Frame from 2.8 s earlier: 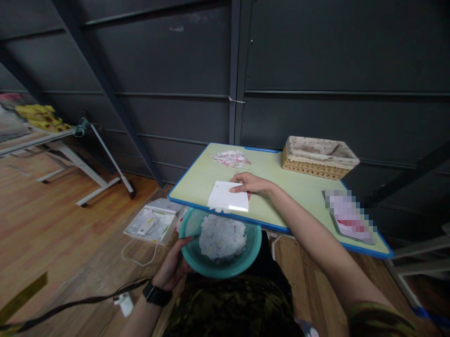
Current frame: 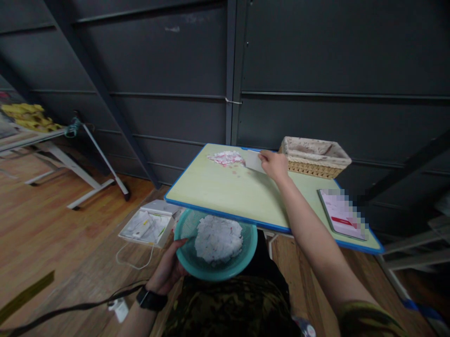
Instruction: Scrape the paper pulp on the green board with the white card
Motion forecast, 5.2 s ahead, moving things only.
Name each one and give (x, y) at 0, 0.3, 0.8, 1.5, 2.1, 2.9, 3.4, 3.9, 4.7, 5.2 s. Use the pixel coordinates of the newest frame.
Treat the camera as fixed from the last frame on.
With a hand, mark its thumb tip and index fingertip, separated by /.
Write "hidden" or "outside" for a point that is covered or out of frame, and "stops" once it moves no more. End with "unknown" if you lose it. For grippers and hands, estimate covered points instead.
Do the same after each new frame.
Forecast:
white card: (254, 161) (255, 162) (256, 162) (257, 167) (257, 170) (246, 183) (237, 190) (235, 192) (259, 156) (251, 163)
right hand: (262, 156)/(261, 154) (263, 157)/(262, 155) (261, 156)/(261, 153) (262, 157)/(261, 154) (260, 159)/(259, 158) (247, 174)/(248, 174) (241, 185)/(245, 181) (238, 188)/(244, 183) (266, 150)/(267, 149) (256, 158)/(256, 155)

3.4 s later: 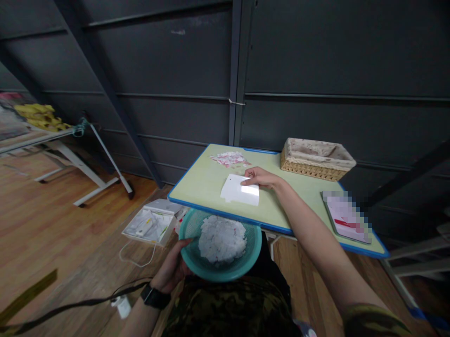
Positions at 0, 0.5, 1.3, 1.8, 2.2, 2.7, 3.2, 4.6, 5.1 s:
white card: (240, 190) (237, 192) (262, 157) (254, 163) (252, 163) (235, 170) (243, 173) (240, 173) (256, 160)
right hand: (243, 185)/(248, 181) (240, 189)/(246, 184) (270, 151)/(270, 150) (259, 159)/(259, 156) (257, 159)/(256, 157) (241, 170)/(238, 166) (246, 166)/(245, 164) (245, 161)/(245, 162) (262, 157)/(263, 156)

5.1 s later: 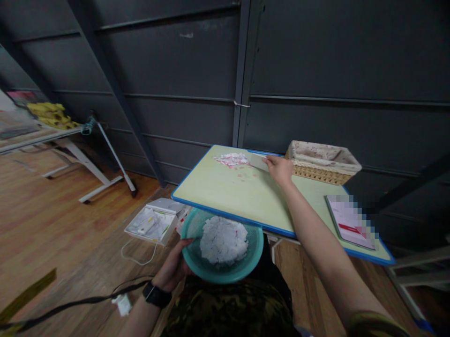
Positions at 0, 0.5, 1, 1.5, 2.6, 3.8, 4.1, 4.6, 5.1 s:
white card: (259, 162) (258, 162) (248, 164) (243, 164) (246, 164) (244, 166) (236, 170) (238, 168) (235, 173)
teal bowl of white paper scraps: (222, 246) (221, 246) (223, 248) (237, 261) (242, 264) (230, 256) (230, 255) (227, 255) (221, 250)
left hand: (196, 242)/(203, 239) (196, 242)/(202, 238) (197, 243)/(203, 240) (209, 251)/(217, 247) (218, 260)/(224, 250) (209, 255)/(214, 249) (207, 256)/(212, 248) (201, 252)/(209, 248) (197, 249)/(203, 246)
right hand: (265, 159)/(266, 158) (263, 161)/(264, 159) (255, 163)/(253, 162) (248, 160)/(246, 159) (249, 158)/(248, 157) (246, 158)/(245, 157) (239, 164)/(236, 163) (240, 162)/(238, 163) (236, 165)/(234, 167)

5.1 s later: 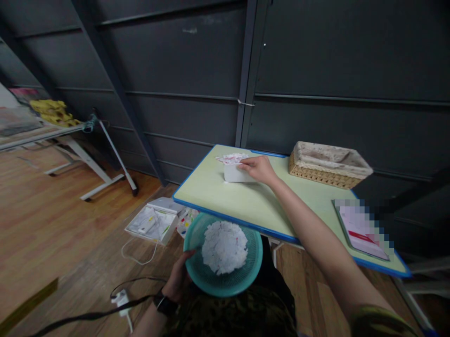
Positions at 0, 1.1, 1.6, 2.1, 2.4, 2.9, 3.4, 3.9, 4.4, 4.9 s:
white card: (238, 174) (255, 158) (227, 180) (260, 170) (236, 173) (252, 173) (246, 179) (263, 176) (264, 162) (271, 162)
teal bowl of white paper scraps: (223, 254) (222, 251) (227, 256) (232, 261) stops
left hand: (198, 252)/(204, 249) (194, 249)/(202, 242) (199, 254)/(207, 247) (207, 259)/(212, 251) (208, 261)/(214, 252) (209, 260)/(214, 254) (208, 259)/(215, 253) stops
right hand: (239, 166)/(237, 168) (263, 150)/(265, 152) (231, 174)/(236, 173) (264, 165)/(269, 163) (240, 169)/(247, 168) (255, 169)/(259, 166) (251, 174)/(259, 170) (265, 172)/(272, 168) (274, 151)/(274, 153) (276, 159)/(277, 156)

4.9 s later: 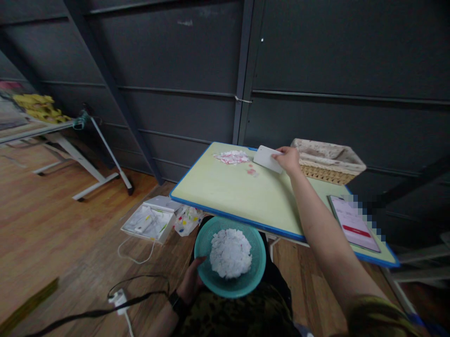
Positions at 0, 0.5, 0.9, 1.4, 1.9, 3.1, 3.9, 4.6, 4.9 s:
white card: (268, 159) (261, 163) (257, 165) (262, 165) (267, 168) (259, 160) stops
right hand: (273, 156)/(274, 153) (266, 161)/(268, 161) (264, 166)/(264, 166) (268, 164)/(271, 160) (270, 166)/(276, 163) (264, 155)/(265, 152) (264, 155)/(264, 150) (264, 156)/(264, 152) (264, 157)/(263, 154)

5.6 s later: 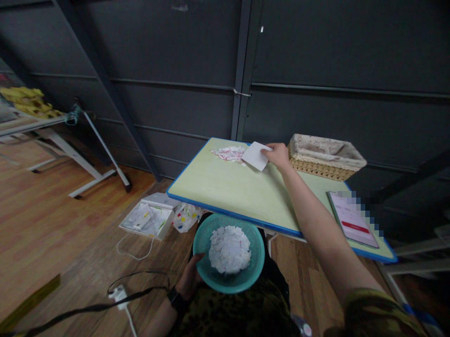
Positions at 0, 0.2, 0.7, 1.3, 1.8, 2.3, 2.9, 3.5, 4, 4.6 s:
white card: (256, 156) (253, 158) (255, 160) (252, 161) (266, 161) (255, 175) (255, 161) (251, 161) (249, 165) (258, 162)
left hand: (206, 253)/(212, 245) (205, 253)/(212, 246) (205, 253)/(213, 245) (206, 253)/(211, 245) (206, 253)/(210, 244) (203, 252)/(208, 242) (200, 250)/(206, 238) stops
right hand: (263, 152)/(262, 149) (260, 154)/(259, 152) (261, 153)/(261, 151) (259, 154)/(258, 151) (270, 153)/(269, 153) (256, 167)/(253, 165) (260, 156)/(258, 154) (256, 156)/(255, 154) (254, 160)/(251, 157) (262, 155)/(260, 154)

